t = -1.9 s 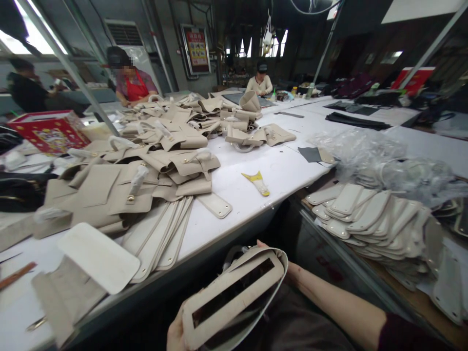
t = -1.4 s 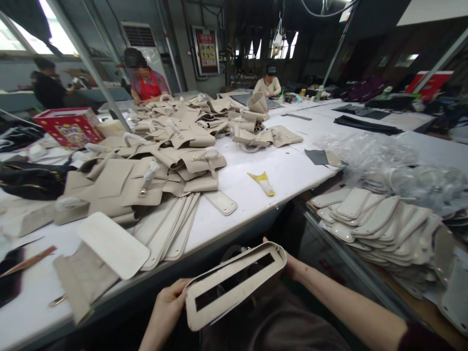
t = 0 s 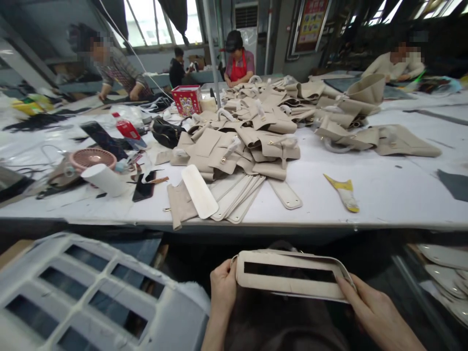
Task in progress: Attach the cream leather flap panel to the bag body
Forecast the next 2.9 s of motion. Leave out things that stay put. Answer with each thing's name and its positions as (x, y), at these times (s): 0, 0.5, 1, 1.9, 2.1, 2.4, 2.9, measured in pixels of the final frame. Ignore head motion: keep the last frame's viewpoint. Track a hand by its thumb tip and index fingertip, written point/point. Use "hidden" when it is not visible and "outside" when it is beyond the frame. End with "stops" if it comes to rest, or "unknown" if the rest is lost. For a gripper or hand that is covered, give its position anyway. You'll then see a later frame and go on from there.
beige leather bag body: (291, 275) (293, 274) (280, 276) (282, 275) (284, 277) (292, 276) (291, 275)
left hand: (239, 257)/(242, 272) (250, 270)/(253, 269) (240, 263)/(243, 266) unknown
right hand: (337, 278)/(334, 283) (346, 271)/(337, 271) (341, 286)/(337, 262) (344, 277)/(349, 293) (344, 273)/(342, 290) (345, 277)/(340, 291) (343, 277)/(344, 296)

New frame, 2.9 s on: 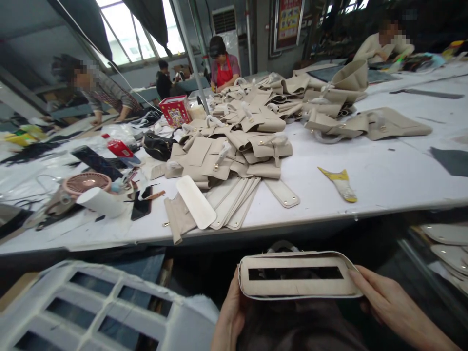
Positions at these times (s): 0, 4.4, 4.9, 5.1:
cream panel with fabric lining: (196, 202) (270, 155) (316, 114) (310, 161)
right hand: (349, 273)/(353, 292) (267, 170)/(278, 129) (302, 137)/(338, 88) unknown

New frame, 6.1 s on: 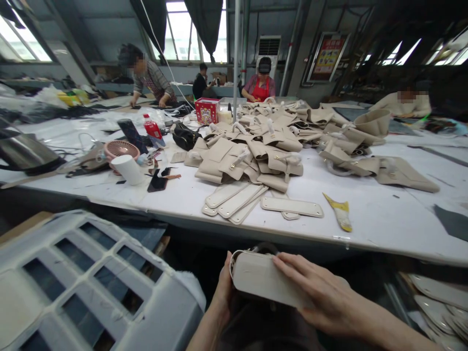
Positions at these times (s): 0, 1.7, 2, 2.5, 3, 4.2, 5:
beige leather bag body: (256, 255) hidden (283, 271) stops
cream panel with fabric lining: (272, 280) (288, 279) stops
right hand: (308, 304)/(275, 261) (252, 283)/(241, 266) (250, 283)/(245, 270) (261, 258)/(252, 255) (260, 252)/(256, 257) (251, 278)/(240, 277) (251, 282)/(238, 276)

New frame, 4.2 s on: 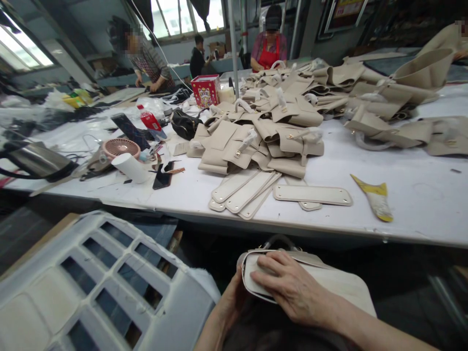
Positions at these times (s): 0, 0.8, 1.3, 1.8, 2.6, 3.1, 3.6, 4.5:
cream panel with fabric lining: (309, 288) (310, 287) (313, 287) (313, 285) (310, 286) (307, 288) (299, 281) (296, 283)
left hand: (240, 265)/(261, 263) (243, 266)/(258, 264) (248, 266)/(254, 257) (251, 265)/(255, 252) (253, 260)/(254, 246) (260, 265)/(286, 257) (345, 311)/(357, 302) (368, 317)/(369, 314)
right hand: (266, 288)/(253, 285) (266, 291)/(251, 283) (268, 286)/(253, 277) (270, 285)/(255, 278) (276, 287)/(258, 259) (361, 254)/(356, 257) (339, 260)/(317, 265) (343, 272)/(336, 280)

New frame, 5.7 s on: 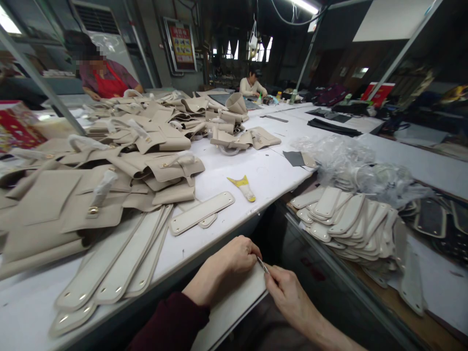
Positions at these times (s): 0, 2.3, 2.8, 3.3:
beige leather bag body: (234, 307) (214, 320) (215, 313) (218, 315)
cream panel with fabric lining: (234, 307) (216, 323) (217, 316) (221, 319)
left hand: (252, 259)/(263, 265) (234, 281)/(239, 265) (234, 282)/(244, 264) (242, 291)/(244, 269)
right hand: (265, 273)/(261, 284) (240, 242)/(232, 263) unknown

